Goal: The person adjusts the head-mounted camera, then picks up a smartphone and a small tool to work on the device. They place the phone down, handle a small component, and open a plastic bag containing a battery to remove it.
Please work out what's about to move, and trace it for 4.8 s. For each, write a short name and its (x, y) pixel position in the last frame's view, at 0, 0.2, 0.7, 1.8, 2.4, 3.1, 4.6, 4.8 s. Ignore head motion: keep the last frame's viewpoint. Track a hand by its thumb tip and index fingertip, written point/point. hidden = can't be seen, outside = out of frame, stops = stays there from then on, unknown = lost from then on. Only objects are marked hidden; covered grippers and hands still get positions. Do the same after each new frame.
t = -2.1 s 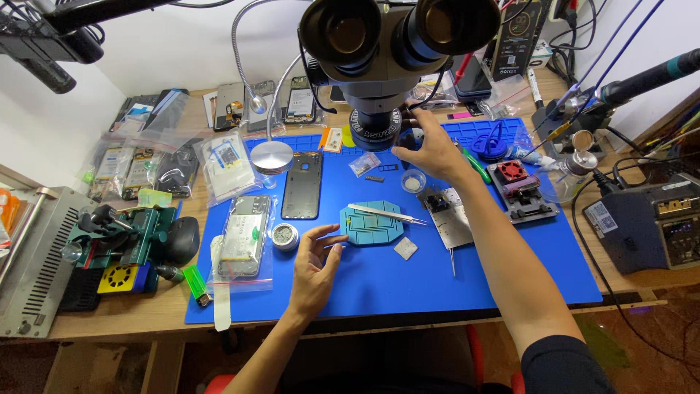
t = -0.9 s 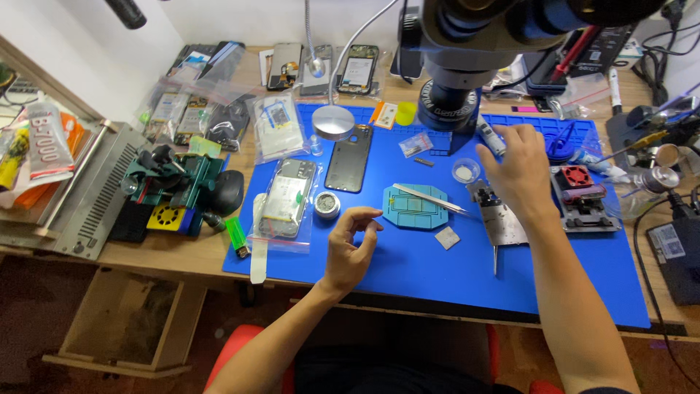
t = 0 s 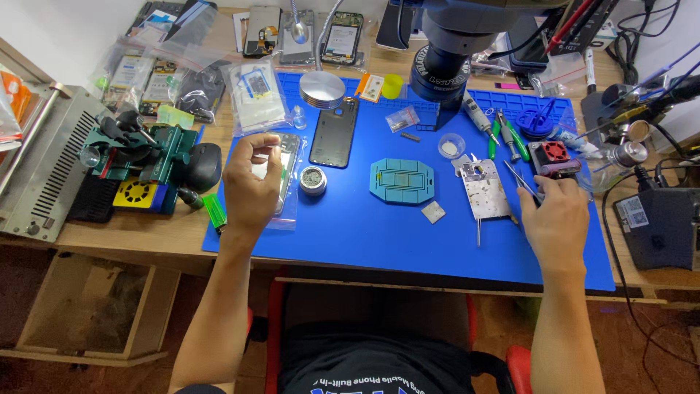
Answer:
phone-shaped metal plate: (485, 188) (483, 186) (579, 218) (582, 251) stops
red-handled precision knife: hidden hidden (497, 189) (500, 187) (496, 189) (520, 190) (531, 212) (531, 212)
thin silver tweezers: (479, 231) (479, 231) (479, 231) (479, 231) (480, 215) (513, 191) (525, 214) (525, 214)
small dark metal strip: (410, 137) (410, 137) (410, 137) (410, 137) (410, 137) (410, 137) (456, 117) (453, 115)
left hand: (274, 152)/(277, 141) (248, 147)/(246, 133) (236, 147)/(234, 138) (244, 149)/(250, 140) (259, 161)/(254, 152) (285, 174)/(273, 158) (403, 123)/(400, 105) (402, 119)/(399, 113)
right hand: (522, 190)/(538, 177) (469, 205)/(509, 179) (561, 240)/(592, 218) (508, 207)/(511, 193) (483, 219)/(481, 198) (514, 210)/(513, 207) (460, 123)/(457, 118) (461, 121)/(455, 115)

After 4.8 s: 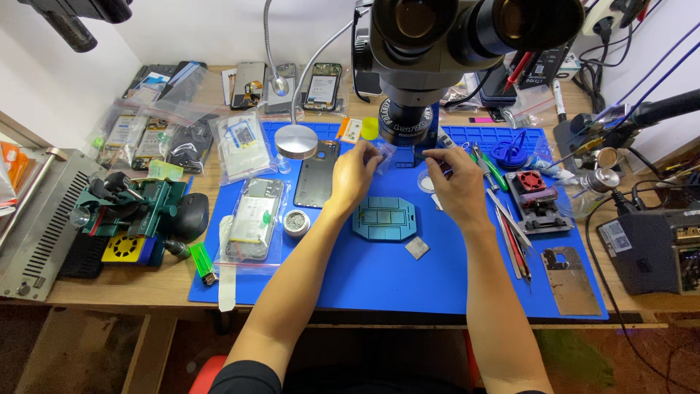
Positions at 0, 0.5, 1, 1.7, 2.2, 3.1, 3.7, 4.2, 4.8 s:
small clear parts bag: (382, 156) (392, 167) (389, 171) (397, 174) (371, 157) (333, 161) (376, 161) (380, 167) (377, 171)
small dark metal strip: (424, 155) (400, 170) (402, 164) (397, 173) hidden hidden hidden hidden hidden
left hand: (380, 160)/(377, 154) (395, 172)/(390, 168) (387, 168)/(390, 168) (394, 174)/(395, 171) (367, 145)/(361, 139) (362, 171)/(363, 168) (371, 150)/(374, 150) (382, 154)/(381, 152) (376, 154)/(377, 155)
right hand: (432, 161)/(425, 155) (408, 174)/(405, 169) (412, 162)/(409, 160) (405, 167)/(400, 166) (406, 170)/(400, 162) (335, 157)/(331, 150) (385, 158)/(386, 156) stops

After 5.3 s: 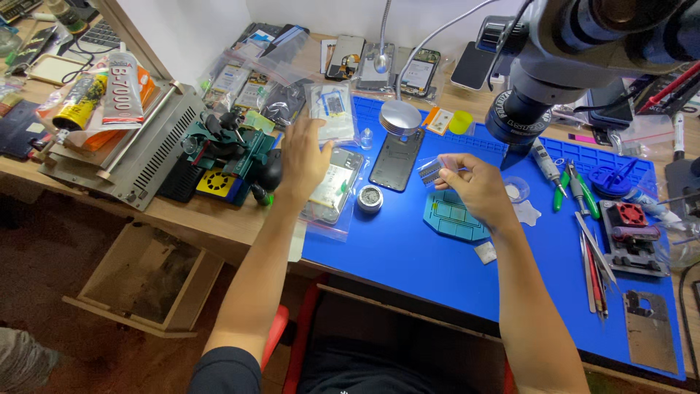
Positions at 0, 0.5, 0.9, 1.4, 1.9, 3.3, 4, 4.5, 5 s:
small clear parts bag: (432, 171) (337, 144) (319, 125) hidden hidden hidden hidden hidden hidden
small round jar: (370, 199) (370, 199) (370, 199) (380, 196) (462, 174) (476, 166) (475, 174) stops
clear round lid: (515, 190) (515, 190) (515, 190) (515, 190) (513, 190) (486, 167) (487, 176) (477, 174) (479, 175)
left hand: (330, 143)/(324, 125) (321, 124)/(320, 124) (316, 120)/(317, 119) (335, 143)/(340, 118) (438, 189)/(443, 157) (479, 172)/(476, 151) (479, 165)/(476, 161) stops
right hand: (441, 170)/(441, 160) (345, 147)/(341, 146) (333, 142)/(321, 128) (377, 213)/(375, 163) (490, 185)/(514, 175) (484, 170)/(480, 158) (499, 160)/(487, 165) (501, 161)/(491, 202) (482, 174)/(484, 175)

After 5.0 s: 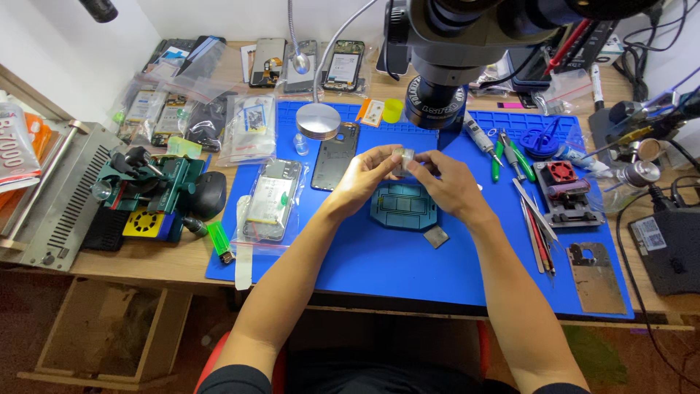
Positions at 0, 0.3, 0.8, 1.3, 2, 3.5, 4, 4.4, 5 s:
small round jar: (401, 162) (403, 161) (382, 147) (390, 146) stops
clear round lid: (408, 162) (408, 156) (383, 143) (391, 142) stops
teal octagonal fixture: (404, 205) (404, 205) (401, 206) (476, 164) (506, 139) (520, 137) (446, 181) stops
square metal shield: (435, 236) (435, 236) (435, 236) (435, 236) (434, 236) (465, 181) (360, 146) (354, 145) (292, 108)
irregular star-shaped metal shield: (466, 189) (466, 189) (466, 189) (466, 189) (466, 189) (471, 190) (369, 155) (364, 153) hidden
left hand: (403, 154)/(404, 148) (402, 156)/(402, 148) (389, 152)/(380, 135) (395, 159)/(386, 130) (439, 252)/(429, 234) (473, 193)/(469, 175) (366, 153)/(366, 139) (360, 150)/(357, 133) (289, 110)/(292, 100)
right hand: (407, 161)/(413, 161) (406, 160)/(410, 152) (392, 234)/(397, 186) (460, 179)/(488, 149) (486, 147)/(523, 129) (491, 144)/(536, 126) (431, 201)/(447, 172) (446, 202)/(436, 172) (433, 184)/(432, 166)

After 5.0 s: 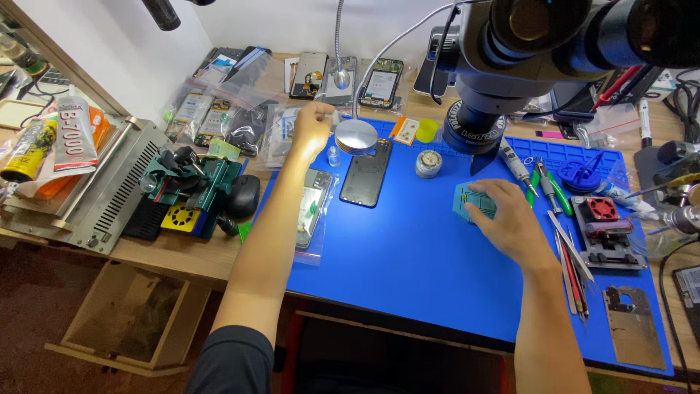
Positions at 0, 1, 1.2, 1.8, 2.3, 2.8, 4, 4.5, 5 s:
square metal shield: (334, 116) (335, 138) stops
zip bag with battery and phone housing: (311, 213) (302, 214) (301, 214) (344, 213) (357, 221) (358, 240) (365, 222) (366, 221) (353, 212)
opened smartphone with exposed circuit board: hidden hidden hidden hidden hidden hidden (386, 221) (395, 217) (421, 204)
left hand: (330, 118)/(334, 109) (284, 263)/(282, 239) (291, 244)/(287, 240) (392, 236)/(386, 229) (319, 194)/(315, 184) (347, 269)/(339, 214) (353, 254)/(347, 207) (352, 254)/(346, 206) (341, 244)/(333, 199)
right hand: (468, 206)/(469, 187) (365, 245)/(366, 243) (345, 250)/(346, 248) (387, 249)/(395, 236) (389, 244)/(398, 242) (395, 238)/(396, 236) (399, 215)/(398, 218) (406, 205)/(400, 211) (460, 192)/(452, 196)

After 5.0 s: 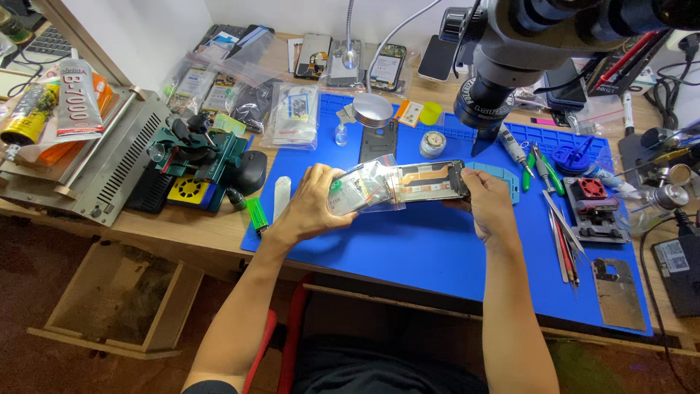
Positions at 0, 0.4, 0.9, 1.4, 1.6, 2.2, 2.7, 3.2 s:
zip bag with battery and phone housing: (362, 188) (345, 178) (310, 189) stops
opened smartphone with exposed circuit board: (427, 182) (444, 183) (443, 180) (424, 188) (423, 191) (433, 193) stops
left hand: (352, 218)/(344, 174) (339, 208)/(324, 167) (393, 205)/(378, 170) (431, 168)/(429, 149) (427, 173)/(423, 153) (434, 180)/(436, 153) stops
right hand: (465, 169)/(456, 174) (495, 178)/(485, 180) (476, 209)/(481, 198) (453, 188)/(459, 178) (440, 174)/(443, 164) (475, 162)/(461, 190) (449, 169)/(452, 196) (472, 148)/(460, 184)

